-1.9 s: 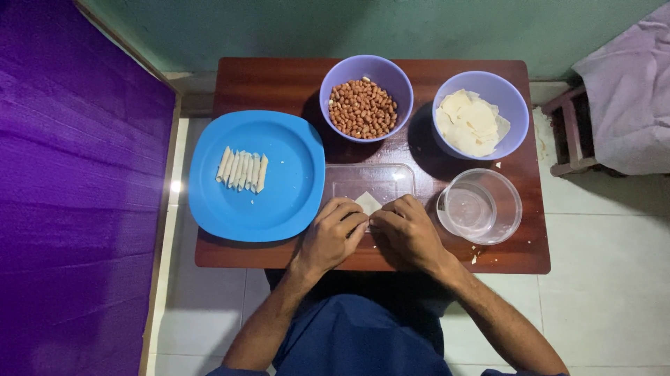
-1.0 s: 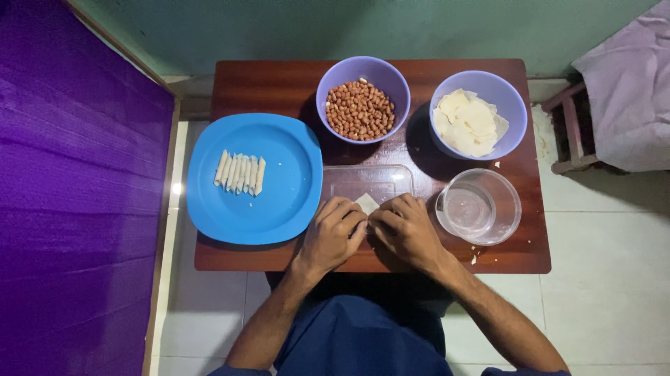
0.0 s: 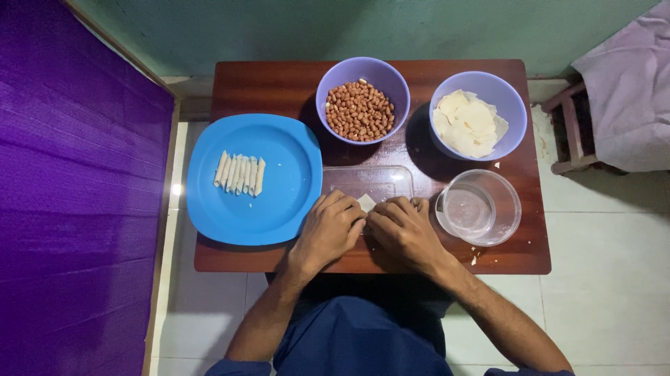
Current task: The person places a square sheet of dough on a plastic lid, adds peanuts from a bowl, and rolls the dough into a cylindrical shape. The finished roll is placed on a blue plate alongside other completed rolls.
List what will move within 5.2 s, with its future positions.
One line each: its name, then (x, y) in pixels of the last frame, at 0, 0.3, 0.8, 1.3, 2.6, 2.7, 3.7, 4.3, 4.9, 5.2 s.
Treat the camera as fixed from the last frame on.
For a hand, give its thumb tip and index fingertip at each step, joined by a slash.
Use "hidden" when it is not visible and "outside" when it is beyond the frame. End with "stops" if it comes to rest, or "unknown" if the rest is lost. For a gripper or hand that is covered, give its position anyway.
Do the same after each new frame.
left hand: (362, 220)/(361, 220) (363, 221)/(363, 220) (364, 219)/(363, 216) (363, 217)/(361, 218) (363, 215)/(360, 216) (363, 215)/(360, 216) (364, 212)/(361, 212) (363, 211)/(360, 209) (362, 209)/(358, 207) (361, 204)/(356, 206)
right hand: (370, 225)/(367, 219) (372, 223)/(368, 217) (368, 224)/(366, 213) (372, 225)/(367, 216) (372, 220)/(370, 214) (372, 220)/(370, 215) (371, 215)/(366, 209) (370, 212)/(366, 204) stops

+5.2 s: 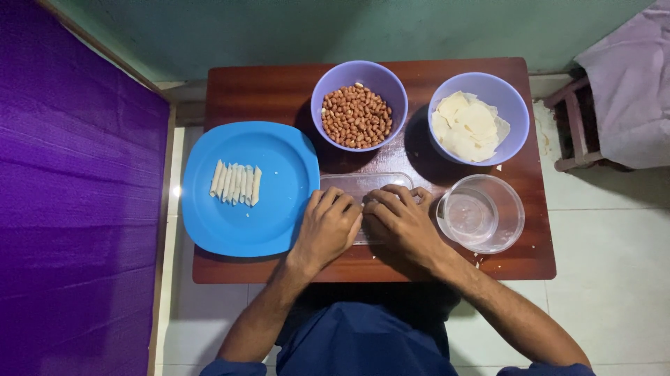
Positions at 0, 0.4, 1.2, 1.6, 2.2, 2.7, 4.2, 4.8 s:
pale dough wrapper: hidden hidden (372, 202) (369, 212) (353, 201) (365, 198) (357, 190) (358, 202)
left hand: (360, 212)/(354, 215) (359, 211)/(353, 213) (373, 225)/(374, 210) (376, 222)/(381, 224) (352, 204)/(361, 198) (366, 200)/(376, 203) (362, 195)/(367, 199) (363, 203)/(361, 204)
right hand: (370, 219)/(362, 208) (370, 214)/(362, 208) (384, 205)/(387, 203) (386, 226)/(387, 210) (434, 236)/(459, 221) (423, 234)/(447, 234) (390, 206)/(392, 214) (390, 207)/(401, 190)

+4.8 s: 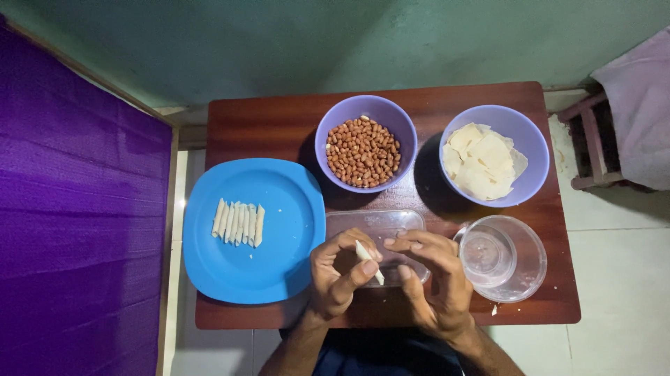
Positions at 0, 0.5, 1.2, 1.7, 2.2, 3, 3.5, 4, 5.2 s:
pale dough wrapper: (367, 260) (365, 251) (367, 250) (368, 247) (371, 250) (365, 247) (369, 245) (367, 245) (382, 251)
left hand: (373, 263)/(371, 261) (373, 258)/(377, 255) (380, 260)/(384, 256) (382, 259)/(383, 259) (381, 255)/(383, 257) (378, 256)/(377, 247) (379, 256)/(379, 244) (378, 254)/(376, 244) (385, 258)/(377, 231)
right hand: (402, 267)/(414, 251) (407, 281)/(419, 264) (390, 296)/(400, 271) (395, 295)/(400, 268) (380, 273)/(384, 237) (389, 278)/(381, 249) (394, 284)/(385, 255) (413, 292)/(407, 254) (423, 279)/(423, 228)

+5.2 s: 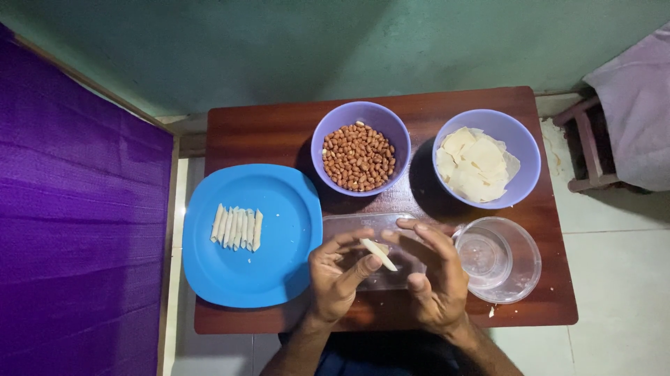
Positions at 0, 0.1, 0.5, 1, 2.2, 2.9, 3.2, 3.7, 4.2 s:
pale dough wrapper: (378, 254) (379, 253) (367, 243) (365, 242) (365, 247) (372, 260) (368, 253) (370, 259) (370, 267)
left hand: (381, 260)/(373, 234) (381, 258)/(365, 228) (378, 255)/(360, 234) (375, 253)/(353, 237) (374, 259)/(359, 238) (375, 263)/(373, 258) (370, 257)/(369, 254) (381, 264)/(373, 257) (378, 268)/(371, 264)
right hand: (417, 280)/(417, 230) (412, 282)/(412, 234) (383, 306)/(396, 258) (377, 307)/(390, 259) (399, 297)/(408, 261) (420, 291)/(423, 246) (378, 273)/(411, 241) (387, 269)/(414, 238) (385, 272)/(410, 239)

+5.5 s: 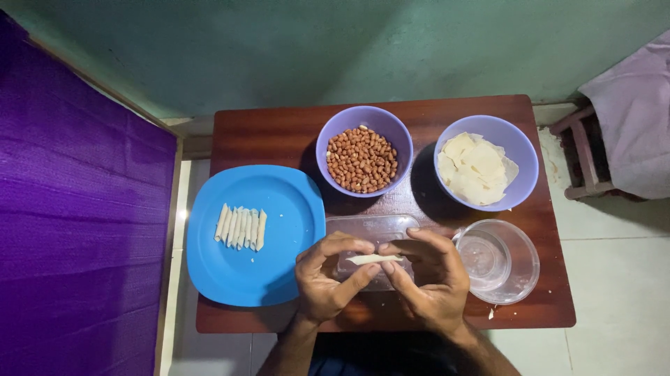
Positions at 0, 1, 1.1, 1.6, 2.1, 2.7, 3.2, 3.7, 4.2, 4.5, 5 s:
pale dough wrapper: (375, 259) (376, 257) (376, 257) (376, 255) (366, 247) (374, 247) (377, 241) stops
left hand: (376, 265)/(366, 247) (378, 262)/(369, 250) (377, 263)/(368, 250) (378, 261)/(363, 243) (372, 255)/(357, 228) (382, 257)/(370, 230) (383, 251)/(366, 229) stops
right hand: (386, 268)/(409, 234) (387, 264)/(411, 230) (387, 264)/(409, 229) (388, 260)/(405, 227) (386, 270)/(408, 236) (391, 261)/(413, 235) (380, 262)/(412, 224) (392, 251)/(419, 231) (405, 251)/(441, 221) (472, 260)/(484, 255) (463, 266)/(477, 258)

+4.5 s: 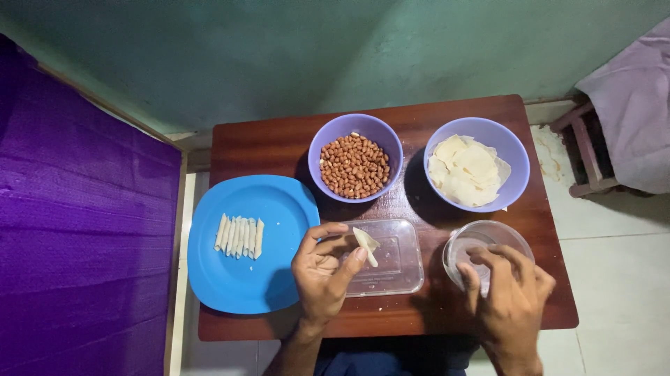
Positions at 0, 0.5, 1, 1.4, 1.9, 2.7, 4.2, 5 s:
left hand: (365, 251)/(349, 232) (367, 251)/(351, 232) (376, 260)/(359, 240) (371, 259)/(354, 239) (371, 258)/(354, 239) (369, 255)/(354, 236) (373, 258)/(355, 241) (374, 259)/(356, 240)
right hand: (464, 261)/(476, 255) (457, 266)/(472, 258) (391, 285)/(410, 279) (388, 289)/(406, 280) (383, 292)/(402, 274) (390, 295)/(406, 283) (402, 264)/(399, 255) (392, 261)/(402, 257)

